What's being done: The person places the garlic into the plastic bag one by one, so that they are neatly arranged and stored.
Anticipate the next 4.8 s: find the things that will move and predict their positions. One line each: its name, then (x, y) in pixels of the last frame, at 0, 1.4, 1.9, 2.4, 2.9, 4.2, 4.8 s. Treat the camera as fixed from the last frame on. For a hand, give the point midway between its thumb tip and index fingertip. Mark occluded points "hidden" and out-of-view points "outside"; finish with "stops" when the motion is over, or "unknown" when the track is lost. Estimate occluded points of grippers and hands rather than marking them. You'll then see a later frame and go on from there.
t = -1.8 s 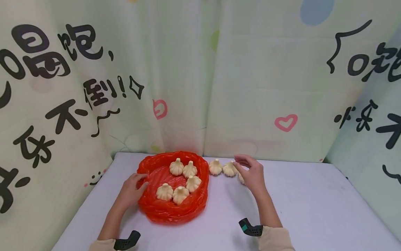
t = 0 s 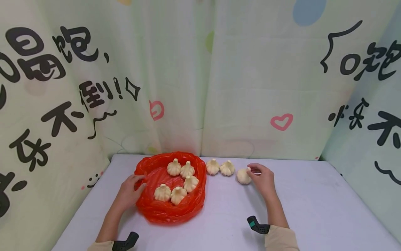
white garlic bulb: (244, 176) (237, 173) (221, 169) (211, 168) (198, 167) (161, 174) (154, 179)
right hand: (252, 168) (246, 164) (230, 161) (220, 159) (207, 158) (169, 164) (161, 169)

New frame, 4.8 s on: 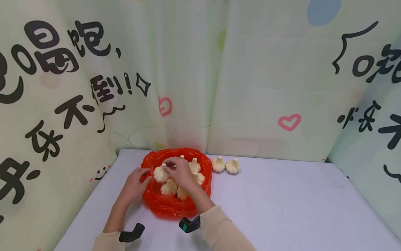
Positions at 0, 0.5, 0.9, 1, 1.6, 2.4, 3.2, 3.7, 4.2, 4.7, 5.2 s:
right hand: (169, 164) (166, 166) (164, 167) (164, 167) (162, 171) (165, 167) (189, 158) (208, 156) (223, 157) (237, 158) (241, 159)

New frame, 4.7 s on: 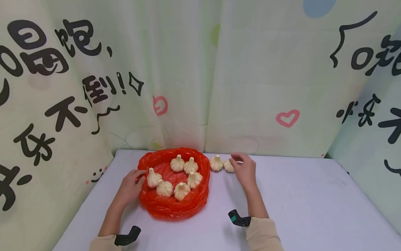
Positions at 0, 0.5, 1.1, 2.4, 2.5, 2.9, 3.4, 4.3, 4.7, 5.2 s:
white garlic bulb: (229, 166) (229, 166) (230, 165) (222, 161) (219, 161) (208, 160) (192, 163) (169, 164) (166, 165) (163, 166)
right hand: (235, 157) (239, 157) (238, 158) (232, 154) (229, 153) (217, 152) (201, 155) (178, 156) (174, 156) (170, 158)

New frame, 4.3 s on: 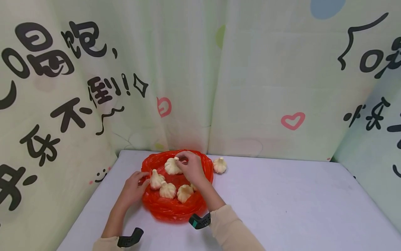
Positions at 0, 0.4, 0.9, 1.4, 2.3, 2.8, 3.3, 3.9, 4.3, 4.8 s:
right hand: (181, 158) (177, 158) (173, 159) (172, 161) (179, 156) (202, 150) (220, 150) (225, 157) (225, 156) (225, 152)

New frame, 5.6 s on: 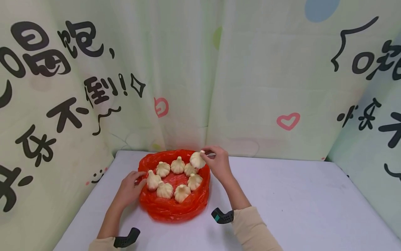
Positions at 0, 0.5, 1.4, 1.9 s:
white garlic bulb: (197, 160) (185, 167) (178, 176) (177, 179)
right hand: (206, 152) (193, 158) (185, 167) (183, 169)

